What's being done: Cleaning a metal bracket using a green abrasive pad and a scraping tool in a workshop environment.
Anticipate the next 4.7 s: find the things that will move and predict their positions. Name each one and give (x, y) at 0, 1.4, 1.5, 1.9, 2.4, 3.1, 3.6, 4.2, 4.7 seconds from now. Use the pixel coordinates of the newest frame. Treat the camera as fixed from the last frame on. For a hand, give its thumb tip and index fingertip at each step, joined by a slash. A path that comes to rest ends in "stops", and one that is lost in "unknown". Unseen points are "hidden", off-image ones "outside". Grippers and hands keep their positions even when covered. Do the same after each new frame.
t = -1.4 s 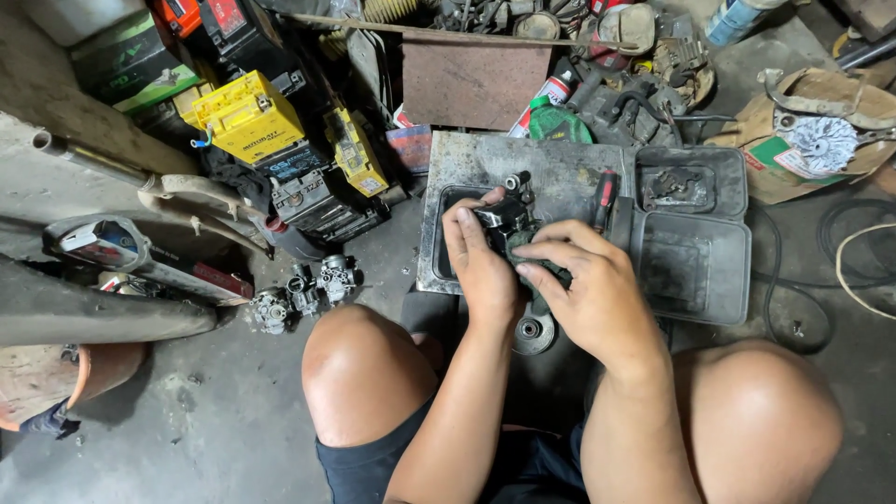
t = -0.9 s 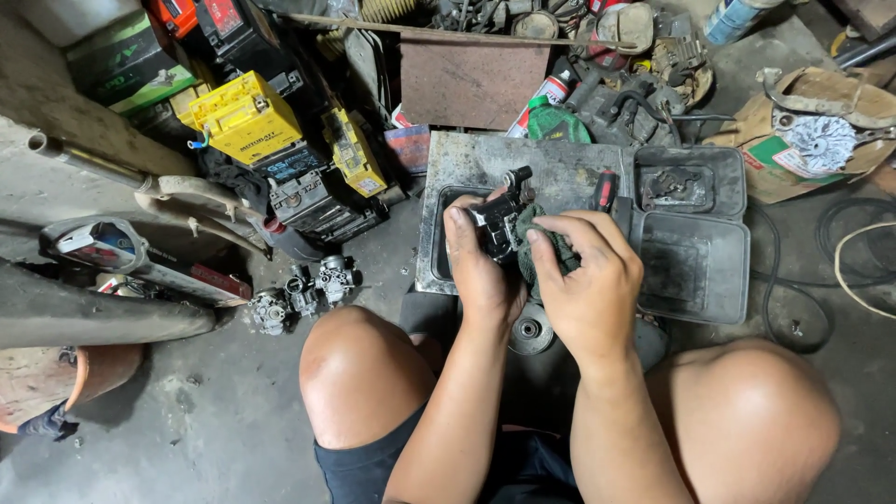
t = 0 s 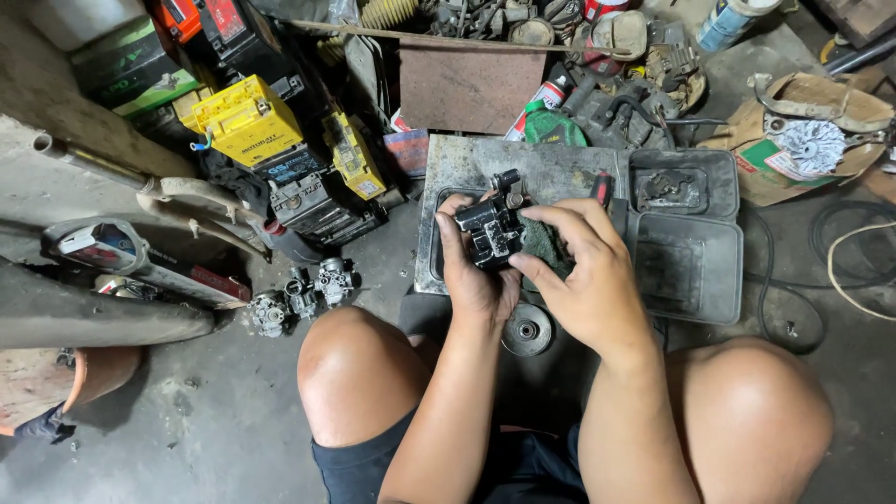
black metal caliper bracket: (491, 227) (475, 224) (476, 225) (500, 224) (565, 220) (552, 244) (546, 251) (543, 245) (554, 209)
green abrasive pad: (543, 245) (549, 239) (553, 224) stops
left hand: (432, 217)/(460, 204) (411, 209)/(447, 203) (414, 209)/(450, 203) (444, 209)/(464, 205) (472, 223)/(494, 201) (496, 205)/(509, 199) (509, 209)/(528, 205) (474, 205)/(499, 197) (572, 281)/(569, 237)
right hand: (512, 257)/(522, 211) (543, 238)/(558, 222) (549, 235)/(548, 234) (524, 231)/(530, 187) (600, 198)/(576, 197) (595, 217)/(546, 211) (574, 239)/(546, 214) (576, 241)/(561, 213) (596, 209)/(605, 192)

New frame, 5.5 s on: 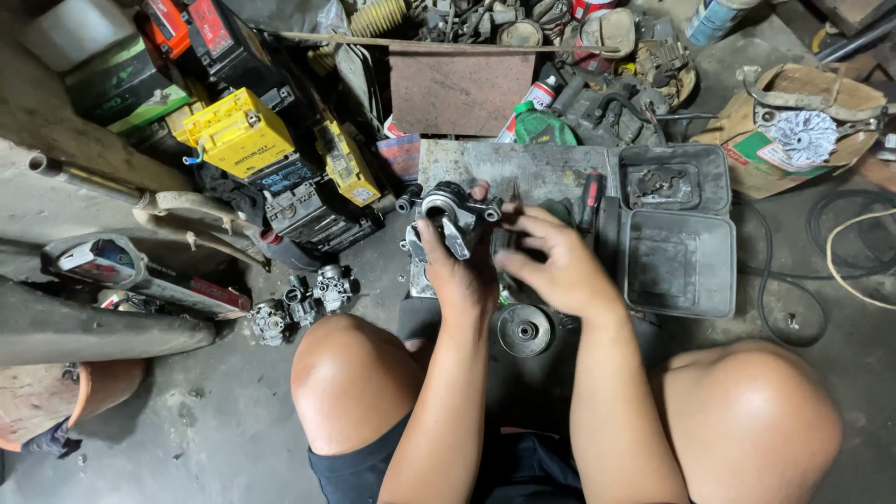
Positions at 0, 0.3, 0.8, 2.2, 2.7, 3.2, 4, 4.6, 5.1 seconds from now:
black metal caliper bracket: (448, 221) (441, 221) (451, 218) (501, 228) (505, 230) (486, 226) (505, 234) (499, 231) (510, 246)
green abrasive pad: (550, 214) (550, 214) (550, 214) (560, 236) (556, 217) (580, 208) (554, 248) (557, 230) (561, 238)
left hand: (417, 217)/(451, 190) (420, 211)/(443, 203) (422, 205)/(446, 200) (515, 207)/(502, 220) (527, 232)/(491, 204) (473, 226)/(474, 207) (497, 225)/(510, 235) (480, 222)/(510, 206) (466, 232)/(508, 213)
right hand: (497, 261)/(494, 222) (551, 244)/(577, 238) (561, 241)/(571, 235) (549, 239)/(545, 221) (553, 225)/(557, 219) (587, 211)/(596, 201) (552, 246)/(547, 232) (567, 224)/(559, 213) (543, 232)/(540, 221)

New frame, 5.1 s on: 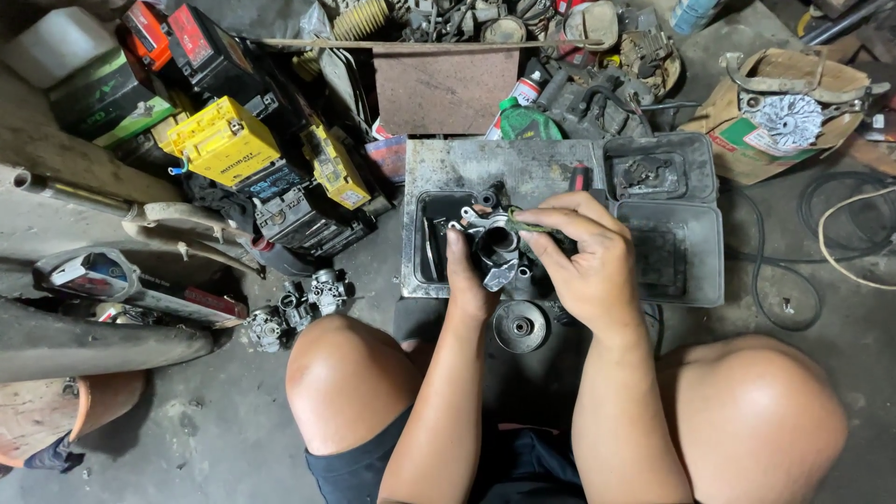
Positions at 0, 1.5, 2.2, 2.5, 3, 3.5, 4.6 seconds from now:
black metal caliper bracket: (494, 244) (452, 237) (450, 239) (458, 243) (450, 238) (451, 237) (491, 245)
green abrasive pad: (539, 234) (504, 267) (503, 269) (501, 270) (499, 259) (515, 252) (534, 237)
left hand: (449, 232)/(491, 210) (392, 234)/(430, 202) (378, 243)/(442, 197) (395, 237)/(464, 199) (383, 244)/(440, 196) (379, 235)/(428, 194) (435, 235)/(482, 203)
right hand: (522, 228)/(518, 218) (503, 272)/(492, 254) (513, 275)/(497, 254) (512, 285)/(503, 261) (503, 275)/(498, 257) (507, 265)/(505, 257) (553, 219)/(537, 207)

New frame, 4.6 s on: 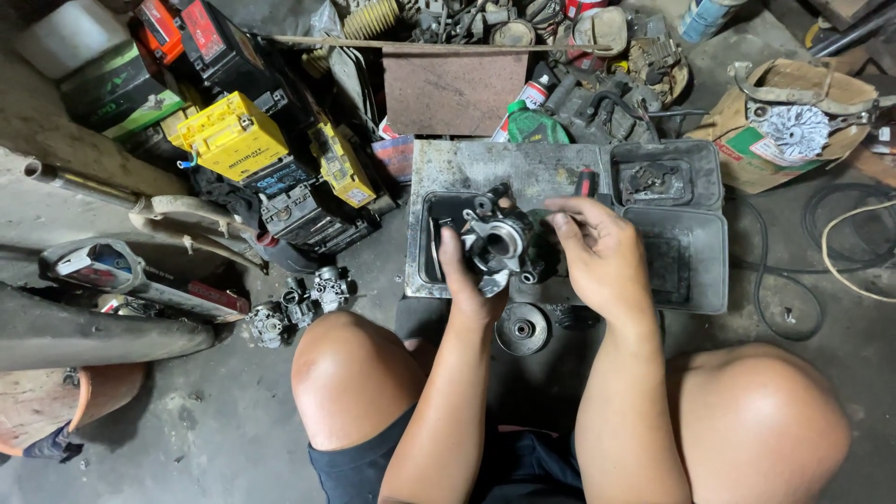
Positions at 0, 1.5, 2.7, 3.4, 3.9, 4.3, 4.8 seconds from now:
black metal caliper bracket: (498, 244) (559, 270) (532, 244) (559, 236) (598, 230) (624, 231) (621, 229)
green abrasive pad: (550, 235) (601, 228) (601, 228) (601, 228) (601, 228) (566, 228) (560, 229)
left hand: (443, 233)/(490, 202) (582, 273)/(562, 254) (475, 220)/(547, 202) (472, 200)/(526, 172) (535, 203)/(539, 231) (560, 265)/(543, 218) (530, 260)/(531, 239)
right hand: (561, 219)/(545, 207) (580, 255)/(595, 266) (589, 236)/(572, 227) (583, 226)/(571, 214) (636, 209)/(615, 223) (664, 209)/(622, 219) (662, 209)/(619, 214)

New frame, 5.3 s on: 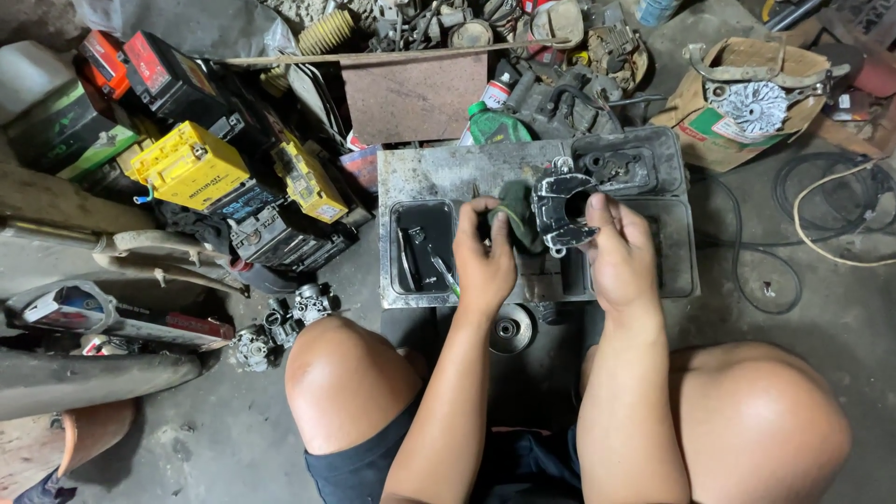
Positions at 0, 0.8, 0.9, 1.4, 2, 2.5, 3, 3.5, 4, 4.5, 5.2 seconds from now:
black metal caliper bracket: (567, 207) (553, 215) (554, 216) (554, 221) (555, 215) (561, 208) (568, 206) (577, 201) (570, 214) (569, 215) (591, 224)
green abrasive pad: (517, 217) (491, 236) (491, 237) (501, 240) (512, 226) (506, 224) (508, 224) (502, 239) (447, 226) (457, 225) (519, 224)
left hand: (496, 216)/(498, 205) (543, 237)/(497, 216) (541, 240)/(498, 216) (545, 245)/(499, 210) (528, 219)/(503, 214) (544, 231)/(528, 209) (542, 237)/(539, 219) (522, 223)/(523, 211) (497, 218)/(498, 199) (536, 237)/(542, 213) (529, 230)/(528, 208)
right hand: (597, 193)/(582, 224) (568, 213)/(577, 196) (567, 216)/(574, 200) (570, 218)/(576, 204) (570, 216)/(576, 205) (580, 207)/(582, 198) (586, 203)/(591, 194) (599, 205)/(600, 187) (606, 203)/(584, 213) (599, 195)/(580, 227) (628, 216)/(597, 227)

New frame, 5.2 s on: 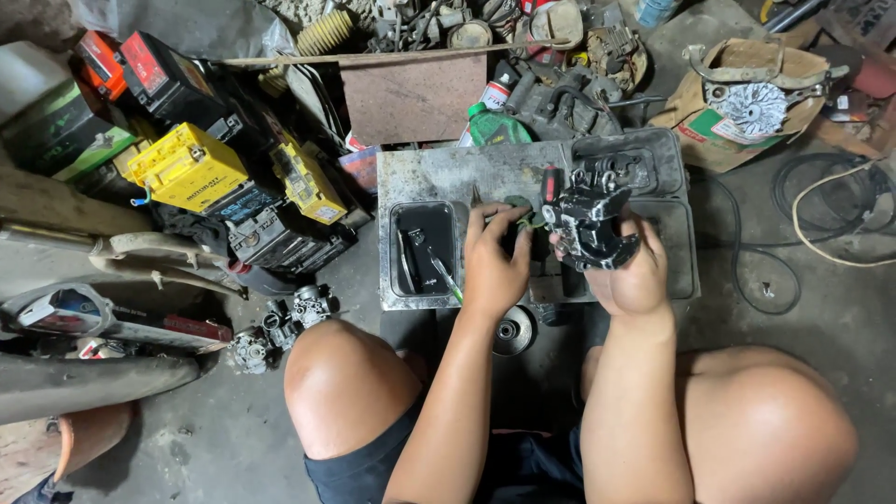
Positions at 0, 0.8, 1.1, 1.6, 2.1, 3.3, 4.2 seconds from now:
black metal caliper bracket: (591, 223) (640, 227) (643, 223) (657, 218) (637, 204) (640, 233) (628, 231)
left hand: (528, 229)/(527, 207) (549, 228)/(541, 213) (557, 232)/(550, 220) (568, 233)/(559, 223) (565, 234)/(560, 226) (547, 230)/(535, 224) (549, 234)/(536, 227)
right hand: (628, 215)/(597, 226) (663, 232)/(589, 201) (670, 222)/(595, 195) (677, 217)/(607, 192) (661, 201)/(662, 182) (626, 246)/(661, 231) (639, 231)/(651, 242)

